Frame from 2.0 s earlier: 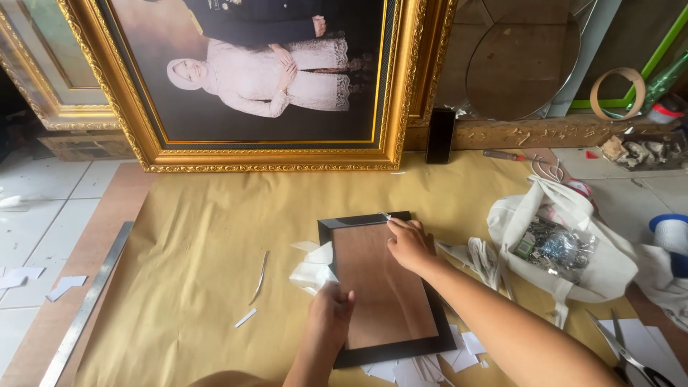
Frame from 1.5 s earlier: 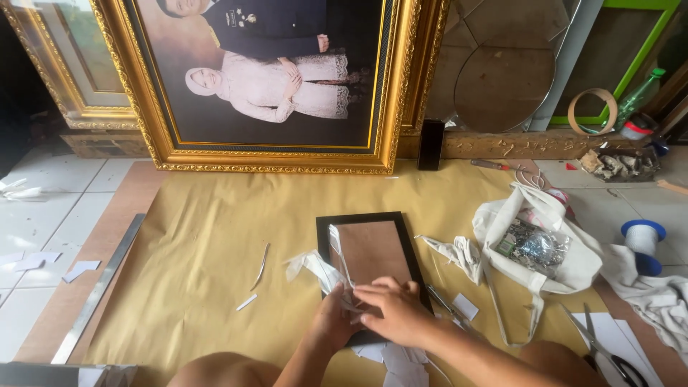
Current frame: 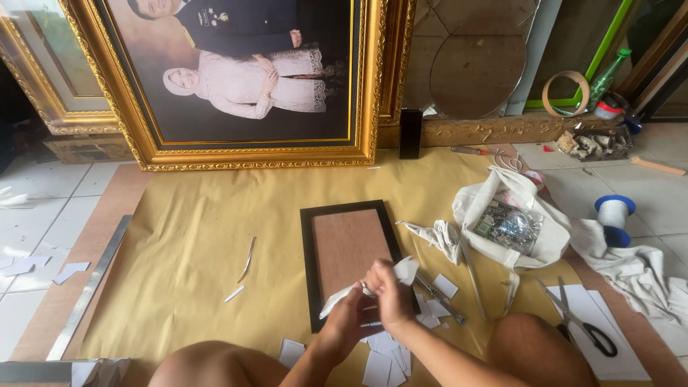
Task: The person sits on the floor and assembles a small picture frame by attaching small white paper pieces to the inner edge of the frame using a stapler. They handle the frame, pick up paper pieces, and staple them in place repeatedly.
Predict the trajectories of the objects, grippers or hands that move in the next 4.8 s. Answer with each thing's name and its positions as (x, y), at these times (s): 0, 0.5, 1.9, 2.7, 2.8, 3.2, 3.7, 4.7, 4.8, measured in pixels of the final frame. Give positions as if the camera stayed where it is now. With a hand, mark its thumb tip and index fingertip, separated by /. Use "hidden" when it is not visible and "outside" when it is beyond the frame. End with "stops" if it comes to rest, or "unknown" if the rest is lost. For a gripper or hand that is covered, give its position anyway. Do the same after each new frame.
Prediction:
bunch of white wrapping strips: (368, 288) (344, 290) (357, 274) (351, 277) (350, 275) (346, 279) (351, 274) (333, 243) (96, 155)
left hand: (357, 284)/(385, 293) (363, 307)/(350, 301) (361, 290)/(358, 291) (350, 288)/(342, 284) (348, 285)/(333, 282) (341, 285)/(332, 281) (353, 289)/(349, 283) (351, 294)/(348, 287) (343, 287)/(343, 281)
right hand: (378, 264)/(383, 287) (360, 270)/(353, 302) (361, 255)/(367, 284) (363, 280)/(373, 272) (360, 277)/(375, 272) (351, 283)/(359, 276) (362, 287)/(349, 271) (378, 262)/(355, 243) (388, 280)/(361, 243)

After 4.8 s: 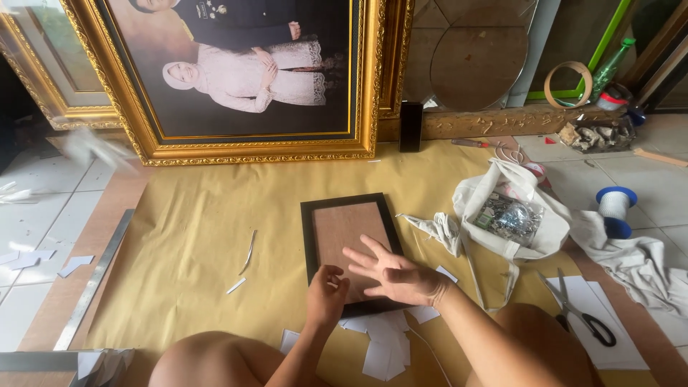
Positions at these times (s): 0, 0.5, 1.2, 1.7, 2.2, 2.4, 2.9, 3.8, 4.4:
small black picture frame: (353, 254) (356, 255) (356, 234) (333, 234) (326, 240) (326, 241) (315, 239) (324, 226) (348, 203)
small white wiping cloth: (441, 229) (441, 229) (441, 229) (434, 226) (303, 211) (269, 187) (352, 184) (347, 158) (400, 150)
left hand: (344, 280)/(343, 274) (319, 280)/(303, 280) (302, 253)/(329, 242) (292, 206)/(298, 228) (260, 204)/(294, 205) (257, 208)/(283, 203) (261, 201)/(269, 212) (260, 203)/(272, 223) (250, 238)/(285, 231)
right hand: (388, 272)/(362, 236) (401, 250)/(406, 242) (400, 255)/(399, 258) (439, 248)/(439, 224) (325, 246)/(313, 220) (261, 219)/(270, 199) (339, 204)/(359, 189) (361, 158)/(361, 167) (435, 112)/(409, 129)

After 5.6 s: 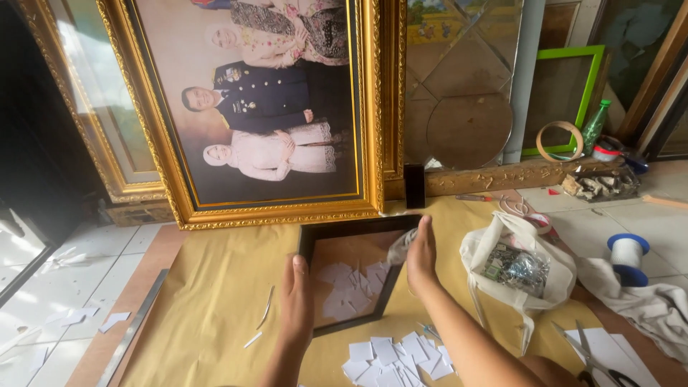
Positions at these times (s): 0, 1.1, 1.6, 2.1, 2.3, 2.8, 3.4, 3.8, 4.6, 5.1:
small black picture frame: (355, 274) (361, 286) (345, 291) (331, 279) (331, 279) (334, 282) (351, 284) (327, 296) (316, 310) (318, 294)
small white wiping cloth: (401, 248) (469, 261) (318, 282) (376, 254) (381, 276) (342, 245) (413, 280) (465, 305) stops
left hand: (295, 259)/(305, 279) (307, 265)/(292, 261) (290, 271)/(314, 271) (290, 258)/(305, 258) (286, 257)/(291, 267) (288, 258)/(288, 263) (296, 275)/(288, 258) (269, 278)/(230, 265) (364, 287)/(362, 278) (372, 271)/(360, 264)
right hand: (429, 220)/(429, 216) (487, 255)/(471, 260) (323, 315)/(319, 292) (364, 275)/(377, 259) (362, 298)/(381, 285) (327, 265)/(344, 252) (429, 278)/(440, 269) (394, 289)/(395, 278) (393, 382)/(388, 376) outside/(389, 383)

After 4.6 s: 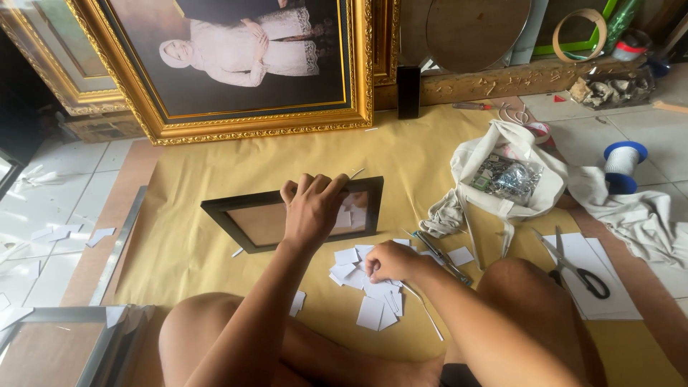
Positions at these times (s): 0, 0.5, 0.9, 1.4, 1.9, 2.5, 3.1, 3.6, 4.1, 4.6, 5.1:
small black picture frame: (296, 218) (298, 203) (302, 201) (300, 203) (301, 203) (303, 202) (301, 203) (301, 206) (288, 223) (275, 243) (269, 238)
metal stapler with blue tip: (443, 258) (443, 258) (443, 258) (443, 258) (443, 258) (443, 258) (443, 258) (431, 247) (414, 234) (370, 236) (350, 241)
small white paper piece: hidden (370, 270) (389, 241) (410, 155) (373, 171) (374, 167) (370, 170) (375, 174) (371, 209) (350, 263) (358, 251)
left hand: (345, 196)/(343, 186) (354, 179)/(342, 172) (384, 159)/(361, 179) (359, 197)/(360, 173) (362, 184)/(367, 160) (368, 173)/(357, 166) (376, 178)/(358, 171) (379, 180)/(377, 173) (373, 213)/(367, 204) (340, 250)/(349, 253) (336, 252)/(339, 251)
right hand: (374, 280)/(369, 276) (380, 288)/(370, 281) (391, 237)/(391, 239) (413, 165)/(420, 162) (377, 178)/(382, 178) (388, 186)/(399, 189) (375, 185)/(378, 170) (398, 220)/(404, 217) (400, 214)/(414, 201) (369, 237)/(378, 239) (356, 255)/(346, 229)

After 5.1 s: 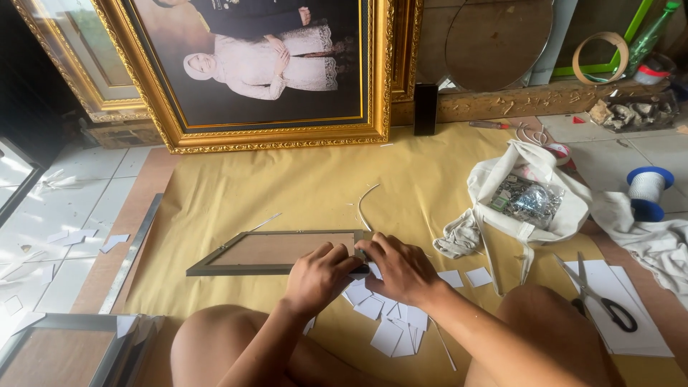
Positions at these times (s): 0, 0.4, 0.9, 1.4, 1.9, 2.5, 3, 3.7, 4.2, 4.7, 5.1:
small black picture frame: (282, 253) (282, 253) (285, 255) (290, 234) (302, 225) (303, 219) (305, 217) (303, 208) stops
metal stapler with blue tip: (362, 258) (363, 255) (372, 257) (410, 234) (412, 197) (402, 201) (396, 190) (393, 159) (393, 135) (373, 129) (375, 148)
small white paper piece: (371, 270) (370, 271) (373, 272) (372, 249) (378, 225) (375, 210) (376, 204) (378, 202) (377, 199) (377, 199) (383, 201)
left hand: (349, 269)/(352, 269) (352, 272)/(354, 270) (353, 275)/(355, 269) (373, 253)/(368, 241) (374, 226)/(367, 222) (376, 207)/(366, 202) (376, 201)/(372, 193) (380, 200)/(368, 193) (378, 198)/(369, 193) stops
right hand: (369, 273)/(360, 246) (368, 271)/(363, 253) (367, 272)/(365, 259) (377, 253)/(378, 225) (387, 221)/(385, 219) (387, 205)/(392, 205) (387, 197)/(387, 202) (390, 194)/(399, 200) (385, 190)/(390, 196) (387, 198)/(381, 185) (380, 204)/(383, 197)

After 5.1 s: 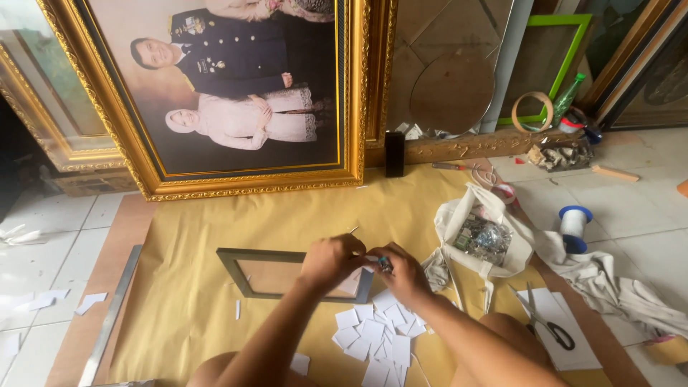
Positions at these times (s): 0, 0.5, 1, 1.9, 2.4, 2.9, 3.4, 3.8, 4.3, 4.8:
small black picture frame: (297, 275) (287, 291) (286, 310) (289, 308) (286, 290) (292, 269) (322, 239) (313, 249) (310, 245) (312, 243)
metal stapler with blue tip: (385, 266) (416, 290) (371, 311) (371, 312) (372, 288) (379, 257) (426, 280) (417, 292) (398, 275) (380, 253)
small white paper piece: (371, 261) (370, 296) (380, 320) (372, 324) (368, 298) (358, 256) (402, 253) (359, 277) stops
small white paper piece: hidden hidden hidden hidden hidden (383, 301) (383, 301) (383, 298) (388, 235) (382, 204)
left hand: (368, 260)/(362, 254) (367, 293)/(363, 284) (351, 318)/(362, 309) (351, 322)/(358, 314) (353, 298)/(344, 292) (215, 259)/(219, 247) (304, 205)/(299, 202) (349, 230)/(341, 225) (348, 237)/(340, 210) (355, 233)/(355, 210)
right hand: (369, 263)/(370, 256) (385, 260)/(384, 271) (379, 329)/(364, 302) (371, 329)/(363, 311) (365, 302)/(359, 285) (363, 255)/(363, 250) (406, 254)/(410, 249) (376, 313)/(394, 285) (393, 241)/(397, 237) (384, 212)/(387, 212)

